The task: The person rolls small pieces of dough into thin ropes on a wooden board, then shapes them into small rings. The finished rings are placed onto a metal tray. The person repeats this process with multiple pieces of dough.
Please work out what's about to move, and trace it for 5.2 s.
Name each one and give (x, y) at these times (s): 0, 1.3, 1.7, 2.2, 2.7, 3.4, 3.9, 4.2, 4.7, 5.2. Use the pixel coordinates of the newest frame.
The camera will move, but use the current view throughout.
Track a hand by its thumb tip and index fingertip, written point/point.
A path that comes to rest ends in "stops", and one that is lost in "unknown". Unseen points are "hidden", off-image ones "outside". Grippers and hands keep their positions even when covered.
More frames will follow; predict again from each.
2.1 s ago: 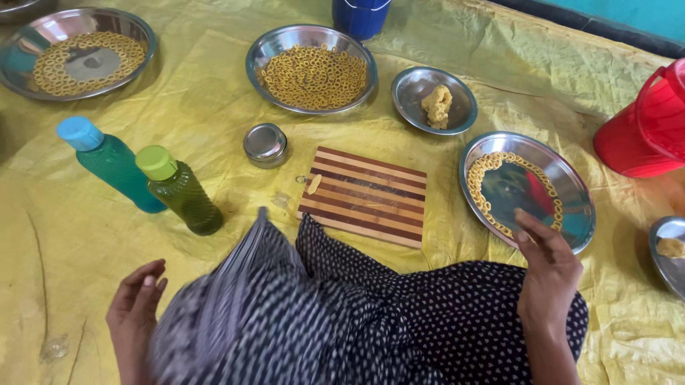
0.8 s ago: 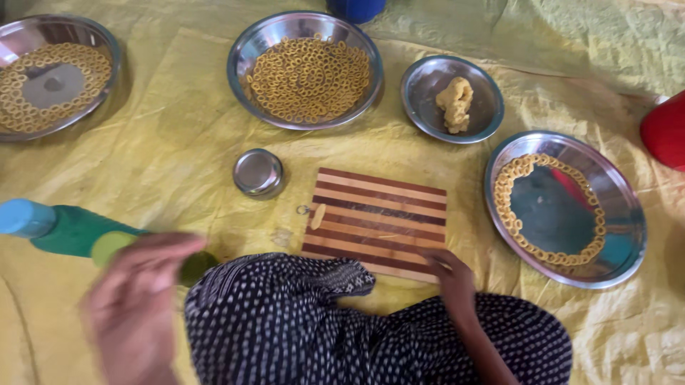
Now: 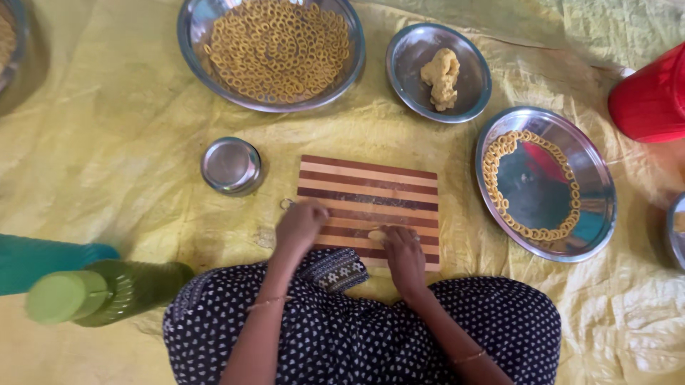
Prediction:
small piece of yellow dough: (378, 235) hidden hidden hidden hidden (383, 196) (377, 234) (377, 205) (383, 172) (379, 224)
left hand: (323, 218)/(324, 221) (323, 218)/(312, 180) (308, 215)/(311, 184) (309, 223)/(312, 188) (314, 216)/(312, 188) (315, 216)/(312, 188) (317, 220)/(316, 191) (321, 219)/(321, 191) (320, 218)/(320, 189) (323, 226)/(324, 193)
right hand: (388, 242)/(384, 228) (363, 196)/(384, 174) (378, 142)/(406, 127) (352, 237)/(368, 210) (353, 198)/(372, 175) (356, 172)/(370, 151) (343, 256)/(356, 228) (347, 193)/(363, 171) (358, 131)/(377, 111) (343, 232)/(356, 205)

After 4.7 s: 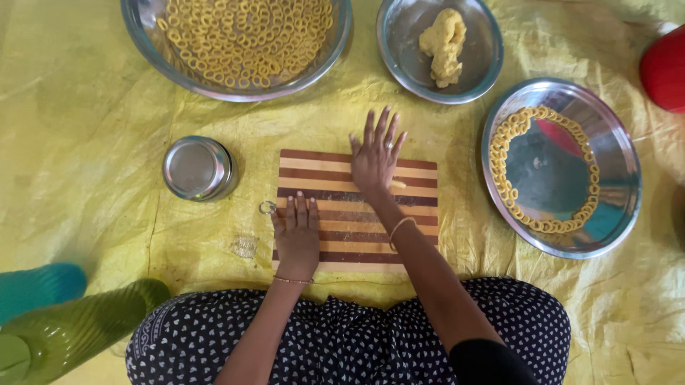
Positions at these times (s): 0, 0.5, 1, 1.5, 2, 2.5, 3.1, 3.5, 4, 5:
small piece of yellow dough: (380, 181) (376, 244) (371, 230) (381, 173) (370, 227) (382, 268) (382, 268) (382, 268) (381, 205) (378, 254)
left hand: (311, 233)/(309, 199) (313, 243)/(314, 206) (315, 238)/(322, 201) (320, 235)/(319, 201) (340, 246)/(326, 206) (439, 354)/(473, 327) outside/(486, 361) (408, 319)/(393, 257) (318, 236)/(306, 205) (329, 252)/(309, 212)
right hand: (352, 134)/(374, 109) (335, 254)/(350, 221) (356, 241)/(380, 214) (380, 132)/(402, 109) (361, 231)/(381, 203) (534, 194)/(620, 184) (555, 197)/(651, 193) (449, 144)/(477, 121) (350, 179)/(372, 154) (342, 266)/(357, 232)

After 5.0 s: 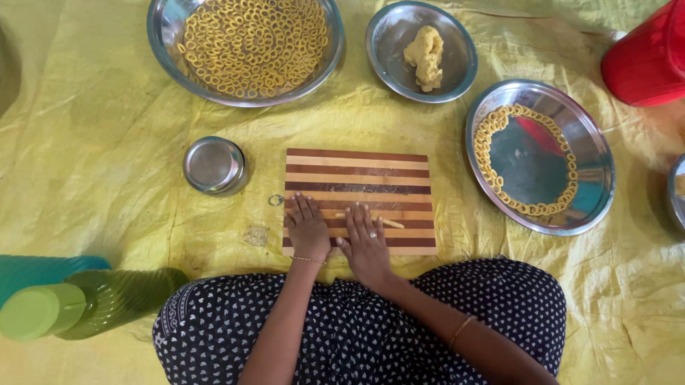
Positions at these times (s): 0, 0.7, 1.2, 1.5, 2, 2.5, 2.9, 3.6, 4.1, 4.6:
small piece of yellow dough: (370, 219) (372, 150) (368, 193) (366, 207) (375, 161) (375, 161) (379, 208) (383, 154) (381, 192) (378, 224)
left hand: (326, 231)/(306, 195) (317, 223)/(303, 195) (318, 220)/(304, 192) (318, 236)/(305, 198) (318, 219)/(304, 194) (317, 223)/(304, 196) (317, 224)/(305, 197) (320, 226)/(306, 197) (320, 221)/(308, 196) (327, 232)/(306, 197)
right hand: (339, 239)/(351, 209) (346, 118)/(359, 97) (329, 192)/(338, 166) (353, 226)/(371, 200) (376, 149)/(389, 127) (371, 152)/(382, 126) (366, 230)/(377, 199) (349, 119)/(367, 101) (330, 188)/(343, 160) (340, 241)/(357, 213)

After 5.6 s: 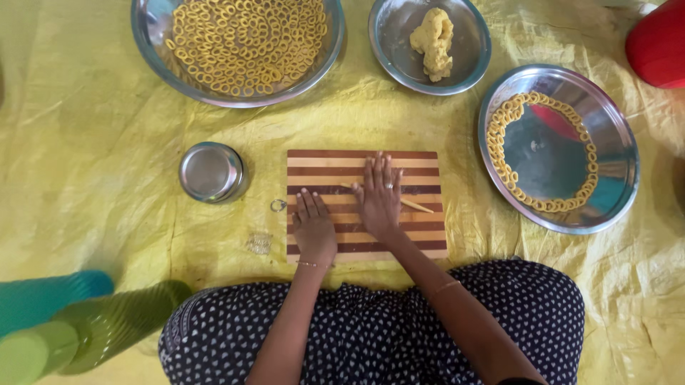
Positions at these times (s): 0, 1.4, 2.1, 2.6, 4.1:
small piece of yellow dough: (387, 197) (380, 194) (374, 220) (389, 163) (392, 160)
left hand: (322, 222)/(311, 191) (321, 193)/(318, 183) (323, 227)/(309, 184) (317, 211)/(308, 181) (319, 215)/(308, 183)
right hand: (353, 183)/(370, 157) (325, 181)/(336, 152) (382, 234)/(409, 212) (396, 116)/(416, 94) (383, 120)/(406, 99)

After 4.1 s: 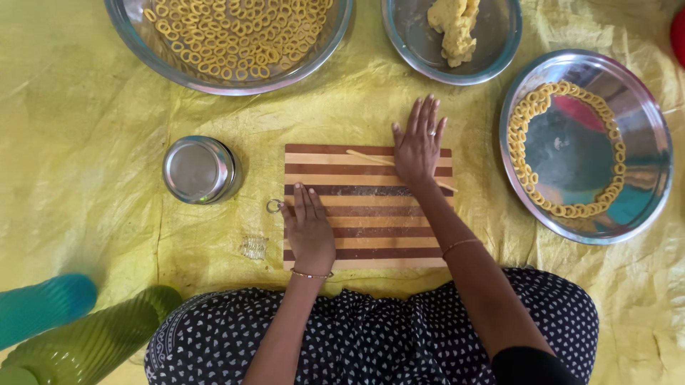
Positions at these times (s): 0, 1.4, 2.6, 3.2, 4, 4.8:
small piece of yellow dough: (402, 167) (397, 181) (406, 260) (409, 255) (401, 254) (407, 249)
left hand: (319, 225)/(308, 190) (315, 213)/(301, 178) (355, 252)/(354, 233) (381, 259)/(384, 252) (341, 246)/(345, 242) (331, 229)/(334, 222)
right hand: (395, 123)/(422, 99) (343, 129)/(360, 102) (390, 251)/(390, 242) (409, 251)/(405, 247) (424, 257)/(425, 254) (414, 246)/(417, 234)

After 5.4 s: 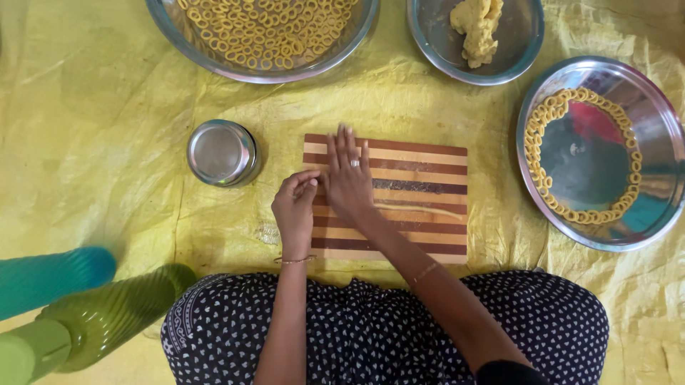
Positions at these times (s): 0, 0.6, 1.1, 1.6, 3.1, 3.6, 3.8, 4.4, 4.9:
small piece of yellow dough: (394, 206) (394, 220) (394, 231) (394, 174) (394, 167) (396, 220) (399, 232) (400, 180) (396, 214)
right hand: (318, 168)/(332, 132) (317, 196)/(335, 160) (337, 229)/(354, 194) (338, 121)/(359, 92) (326, 118)/(347, 86) (318, 215)/(331, 180) (347, 231)/(364, 197) (380, 129)/(403, 101) (364, 197)/(385, 166)

